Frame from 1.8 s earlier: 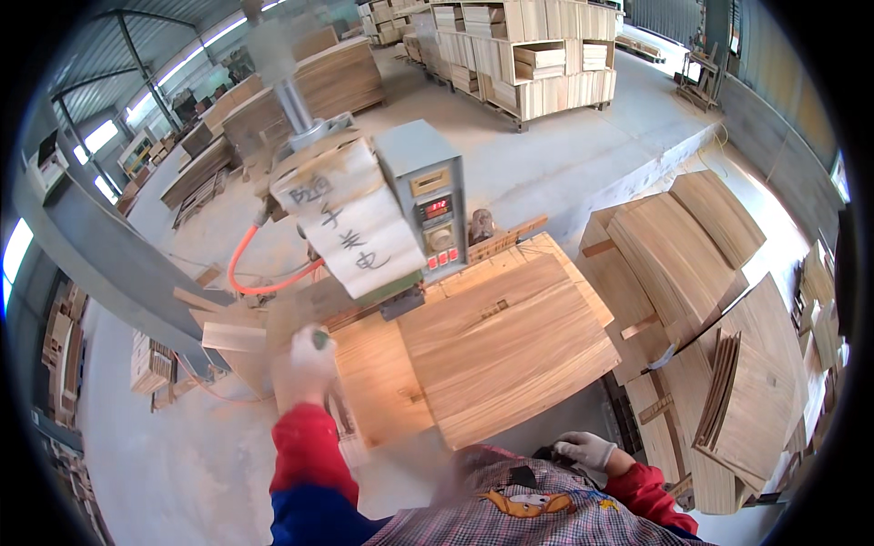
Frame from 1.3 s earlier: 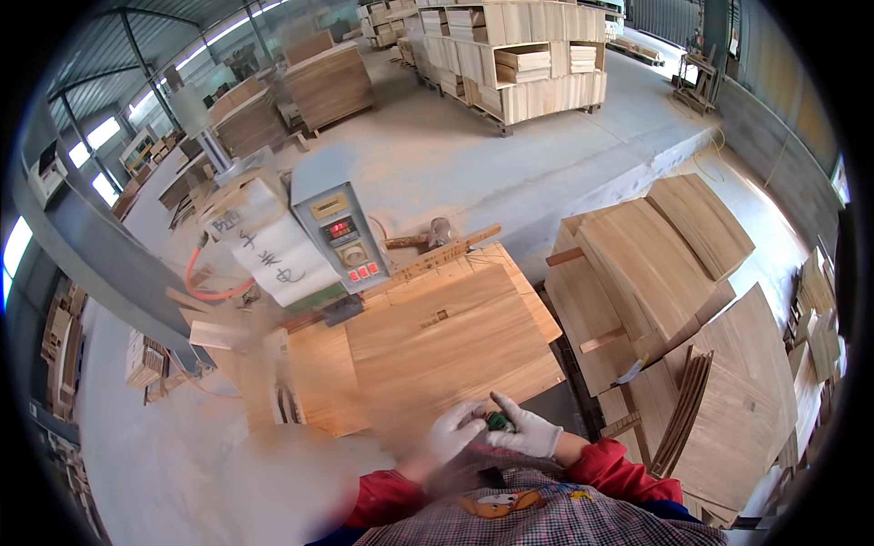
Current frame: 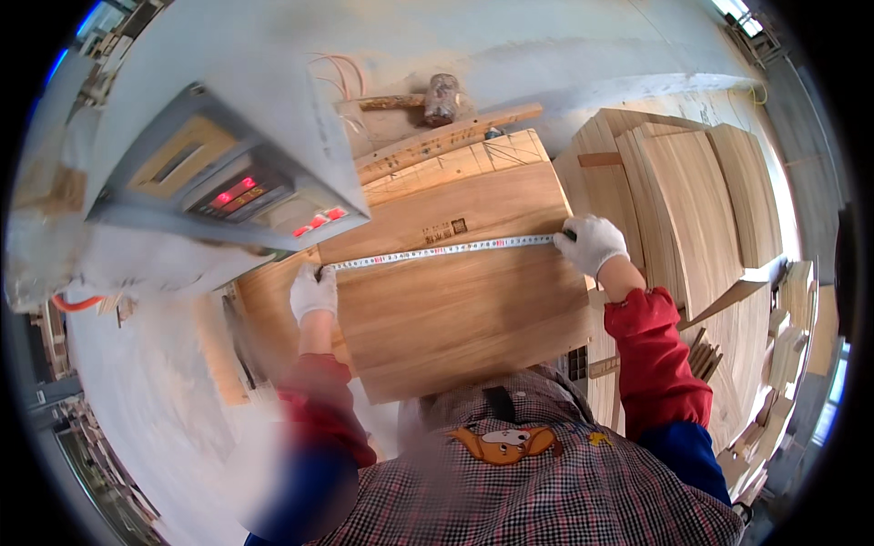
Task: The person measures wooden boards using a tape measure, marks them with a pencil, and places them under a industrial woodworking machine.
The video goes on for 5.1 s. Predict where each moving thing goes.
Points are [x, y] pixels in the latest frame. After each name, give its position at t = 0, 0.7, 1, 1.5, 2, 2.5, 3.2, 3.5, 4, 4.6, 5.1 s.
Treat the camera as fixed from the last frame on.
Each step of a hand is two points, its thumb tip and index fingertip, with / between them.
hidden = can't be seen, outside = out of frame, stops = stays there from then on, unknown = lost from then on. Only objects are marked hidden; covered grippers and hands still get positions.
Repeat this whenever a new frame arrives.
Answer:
green tape measure: [568, 236] [596, 194] [596, 194] [596, 191] [596, 191] [593, 187] [612, 195] [642, 276] [516, 418] [603, 339] [546, 312]
wooden board with stamped logo: [453, 280] [453, 280] [453, 280] [453, 280] [453, 280] [505, 253] [508, 272] [512, 276] [461, 291] [420, 298] [400, 296]
left hand: [327, 268]/[321, 274] [374, 248]/[370, 242] [371, 256]/[370, 250] [371, 257]/[369, 251] [370, 258]/[368, 253] [369, 257]/[367, 250] [479, 390]/[475, 371] [486, 373]/[485, 357] [342, 386]/[370, 364] [389, 401]/[379, 378] [343, 393]/[347, 384]
right hand: [559, 236]/[572, 239] [585, 200]/[602, 205] [586, 201]/[606, 205] [587, 196]/[608, 205] [585, 196]/[609, 205] [583, 190]/[599, 195] [600, 200]/[607, 201] [629, 272]/[632, 281] [515, 403]/[505, 408] [588, 350]/[593, 342] [540, 307]/[553, 302]

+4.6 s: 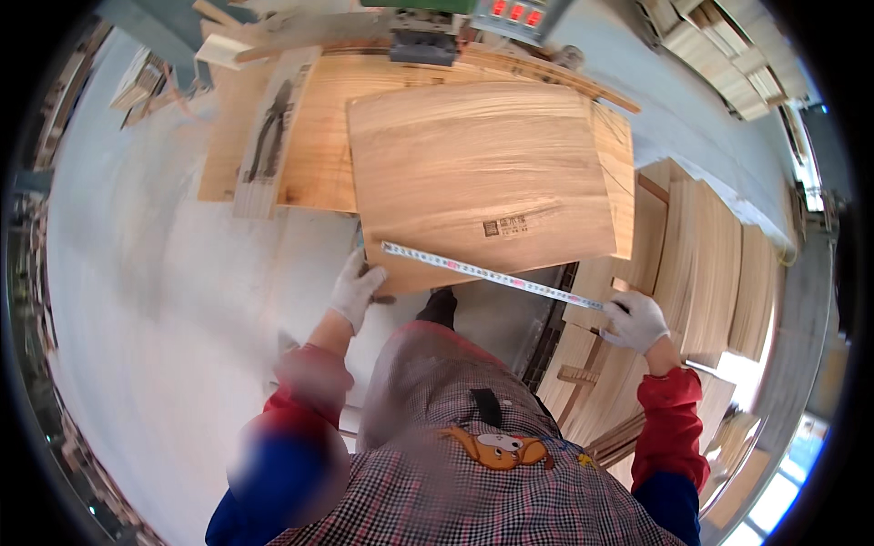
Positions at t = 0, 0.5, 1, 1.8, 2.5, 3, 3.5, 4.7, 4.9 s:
green tape measure: [619, 310] [591, 239] [581, 207] [581, 205] [578, 218] [488, 348] [293, 55] hidden hidden
wooden board with stamped logo: [481, 177] [465, 166] [470, 170] [470, 170] [470, 170] [470, 170] [470, 170] [675, 367] [670, 436]
left hand: [385, 272]/[381, 248] [337, 241]/[344, 237] [336, 236]/[338, 240] [336, 235]/[338, 241] [319, 231]/[322, 229] [495, 356]/[494, 298] [303, 72]/[291, 45] [579, 278]/[586, 268] [655, 356]/[658, 357]
right hand: [605, 311]/[607, 311] [582, 244]/[591, 251] [570, 217]/[587, 222] [569, 215]/[589, 223] [557, 217]/[574, 226] [491, 315]/[487, 268] [478, 281]/[466, 282] [679, 451]/[676, 437] [667, 492]/[665, 483]

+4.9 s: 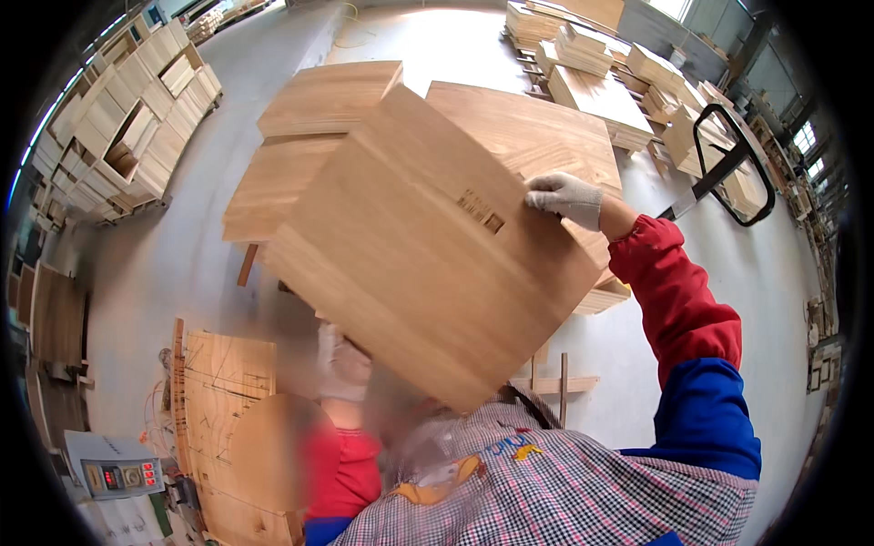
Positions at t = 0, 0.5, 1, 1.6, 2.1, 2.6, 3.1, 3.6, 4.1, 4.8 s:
wooden board with stamped logo: [430, 248] [513, 218] stops
wooden board with long grain streaks: [280, 184] [280, 184] [280, 184] [268, 199] [275, 311] [274, 414] [266, 463] [246, 500] [253, 492] hidden
left hand: [325, 331]/[337, 308] [496, 353]/[501, 337] [281, 291]/[284, 285] [272, 262]/[278, 258] [244, 395]/[252, 384] [265, 503]/[258, 492] outside stops
right hand: [524, 201]/[518, 200] [523, 142]/[521, 133] [399, 187]/[399, 163] [317, 253]/[324, 257] [344, 233]/[325, 248] [336, 334]/[332, 338] [325, 456]/[323, 450] [306, 500]/[310, 499] [316, 435]/[266, 405] unknown

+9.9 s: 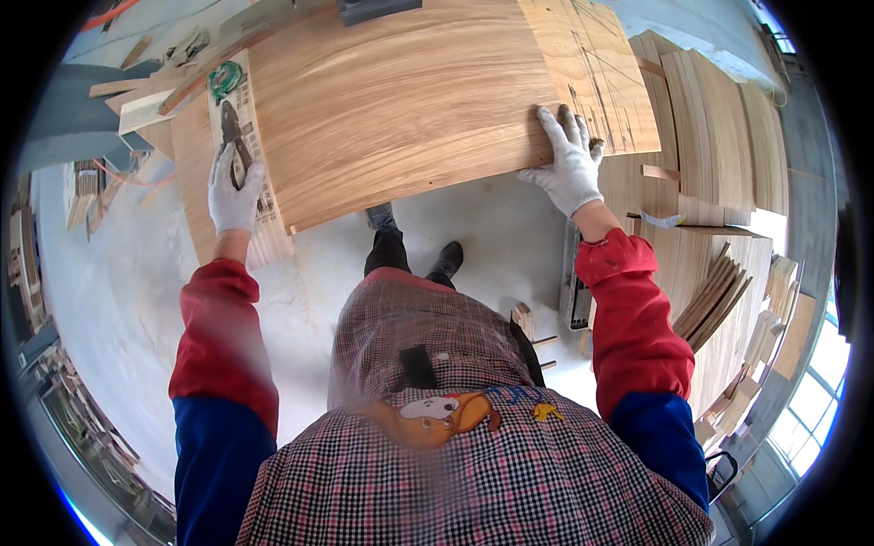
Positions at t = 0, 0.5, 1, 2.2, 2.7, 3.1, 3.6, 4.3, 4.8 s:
wooden board with long grain streaks: [403, 109] [403, 109] [403, 109] [403, 109] [403, 109] [403, 109] [403, 109] [403, 109] [435, 125]

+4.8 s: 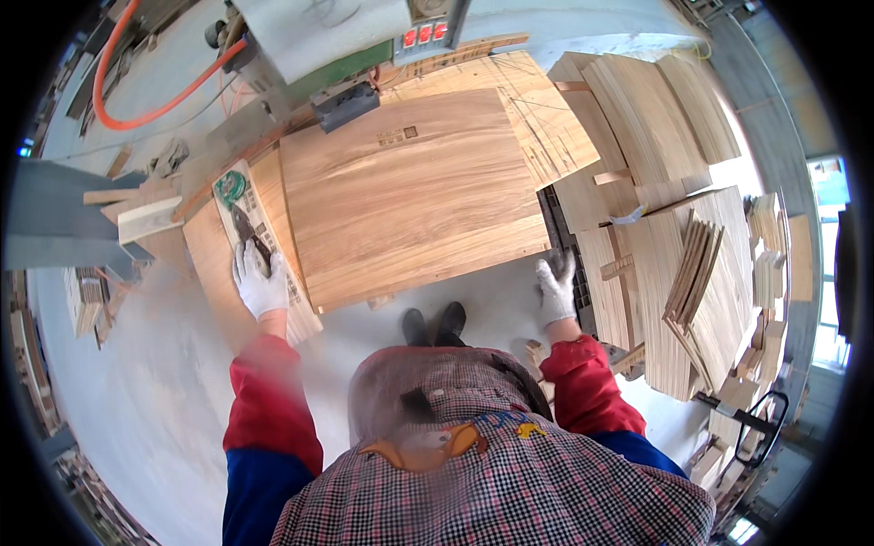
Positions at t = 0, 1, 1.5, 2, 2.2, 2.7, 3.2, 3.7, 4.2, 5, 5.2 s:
green tape measure: [231, 186] [228, 182] [424, 228] [671, 310] [709, 370] [726, 345] [739, 328] [744, 321] stops
wooden board with long grain streaks: [412, 199] [525, 231] [677, 321] [700, 299] stops
left hand: [275, 257]/[249, 242] [243, 181]/[224, 169] [227, 176]/[209, 172] [639, 317]/[659, 284] [674, 370]/[706, 353] [704, 338]/[705, 326] [700, 214]/[697, 214] stops
right hand: [540, 263]/[560, 250] [584, 297]/[580, 289] [670, 383]/[666, 377] [668, 364]/[652, 355] [694, 369]/[690, 340] [707, 345]/[721, 330] [721, 332]/[717, 337] [726, 327]/[723, 336] stops

